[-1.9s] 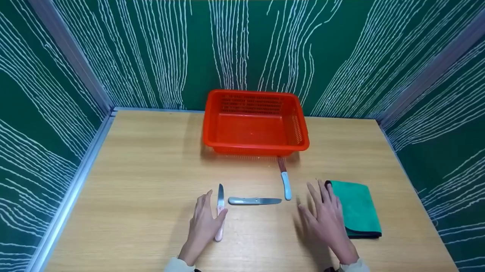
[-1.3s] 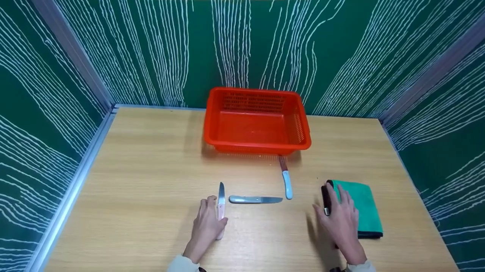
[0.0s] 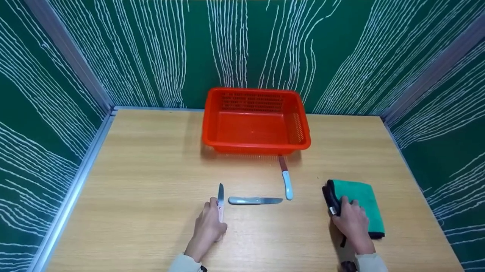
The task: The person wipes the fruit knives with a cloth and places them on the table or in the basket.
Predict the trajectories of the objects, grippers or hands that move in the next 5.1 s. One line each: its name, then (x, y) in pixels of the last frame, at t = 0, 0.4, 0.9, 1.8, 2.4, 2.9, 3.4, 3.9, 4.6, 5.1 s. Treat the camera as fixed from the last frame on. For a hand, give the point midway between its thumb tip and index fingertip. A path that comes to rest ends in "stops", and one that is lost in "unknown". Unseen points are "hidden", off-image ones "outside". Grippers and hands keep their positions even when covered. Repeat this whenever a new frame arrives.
pink-handled fruit knife: (221, 209) (219, 209) (218, 205) (214, 196) (211, 193) (217, 191) (223, 191) (227, 191) (234, 193) (241, 195)
green cloth with black trim: (356, 206) (356, 206) (356, 206) (355, 206) (355, 206) (356, 201) (356, 198) (358, 200) (355, 192) (346, 187)
left hand: (231, 211) (228, 212) (227, 209) (222, 200) (221, 194) (224, 193) (229, 194) (231, 195) (237, 197) (243, 199)
right hand: (348, 204) (353, 206) (356, 207) (357, 207) (357, 209) (365, 205) (367, 206) (375, 200) (375, 193) (365, 190)

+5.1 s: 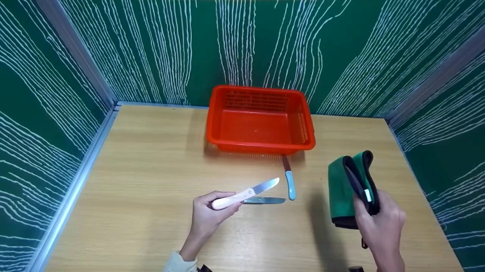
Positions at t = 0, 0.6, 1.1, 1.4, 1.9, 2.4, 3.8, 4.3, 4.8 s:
pink-handled fruit knife: (246, 194) (251, 196) (257, 197) (260, 198) (261, 201) (258, 205) (261, 202) stops
green cloth with black trim: (352, 190) (339, 186) (324, 184) (310, 185) (285, 184) (287, 187) (317, 193) (301, 194) (290, 188)
left hand: (247, 199) (253, 200) (259, 201) (262, 202) (263, 203) (263, 205) (260, 205) (264, 204) (265, 203)
right hand: (371, 193) (360, 193) (346, 194) (331, 194) (299, 195) (293, 203) (334, 188) (316, 192) (290, 202)

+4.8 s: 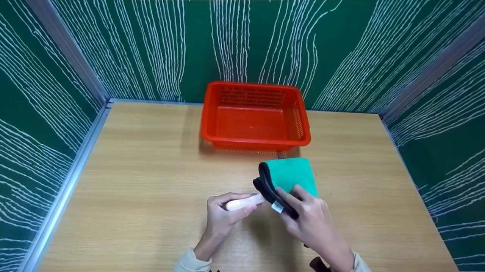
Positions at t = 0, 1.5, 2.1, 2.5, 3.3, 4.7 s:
green cloth with black trim: (286, 184) (303, 187) (302, 187) (285, 184) (284, 184) (301, 194)
left hand: (261, 199) (253, 199) (257, 199) (259, 199) (256, 199) (251, 199)
right hand: (287, 197) (319, 183) (321, 183) (299, 192) (290, 199) (315, 192)

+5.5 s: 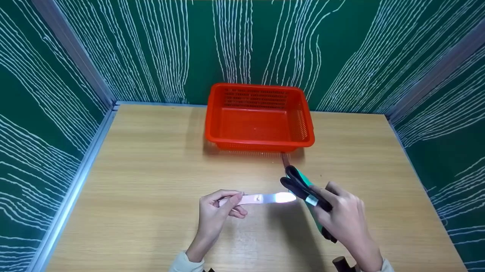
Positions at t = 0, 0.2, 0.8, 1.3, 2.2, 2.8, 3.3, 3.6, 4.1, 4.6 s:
green cloth with black trim: (308, 196) (308, 196) (309, 193) (290, 190) (287, 187) (301, 194) (304, 189) (291, 190) (286, 186) (286, 187)
right hand: (323, 194) (324, 194) (327, 190) (306, 191) (293, 197) (312, 191) (319, 185) (304, 190) (287, 198) (297, 196)

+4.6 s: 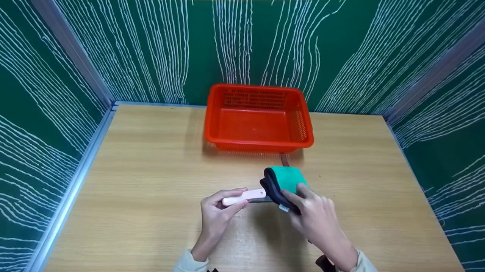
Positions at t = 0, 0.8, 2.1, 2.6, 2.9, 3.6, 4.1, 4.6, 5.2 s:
pink-handled fruit knife: (258, 193) (257, 192) (259, 191) (250, 188) (253, 187) (258, 191) (260, 192) (254, 187) (242, 147)
green cloth with black trim: (286, 187) (302, 188) (286, 185) (301, 187) (303, 185) (284, 185) (287, 186) (303, 188) (316, 197)
left hand: (255, 196) (253, 194) (254, 194) (247, 191) (250, 190) (259, 194) (256, 194) (250, 188) (239, 149)
right hand: (296, 196) (316, 186) (299, 193) (317, 187) (319, 184) (295, 191) (293, 195) (317, 193) (331, 195)

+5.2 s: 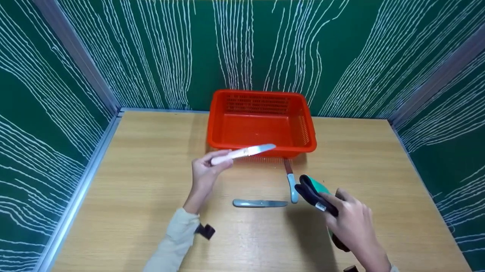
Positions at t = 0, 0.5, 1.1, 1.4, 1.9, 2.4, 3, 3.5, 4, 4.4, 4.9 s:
pink-handled fruit knife: (243, 153) (242, 131) (247, 127) (247, 132) (245, 135) (248, 139) stops
green cloth with black trim: (318, 202) (323, 203) (326, 202) (326, 202) (326, 201) (328, 202) (327, 202) (331, 205) stops
left hand: (240, 155) (241, 131) (247, 125) (248, 127) (245, 129) (246, 128) (249, 128) (252, 136) (255, 160) (255, 179) (255, 196)
right hand: (334, 200) (338, 200) (339, 198) (339, 198) (339, 198) (340, 200) (340, 199) (344, 201) stops

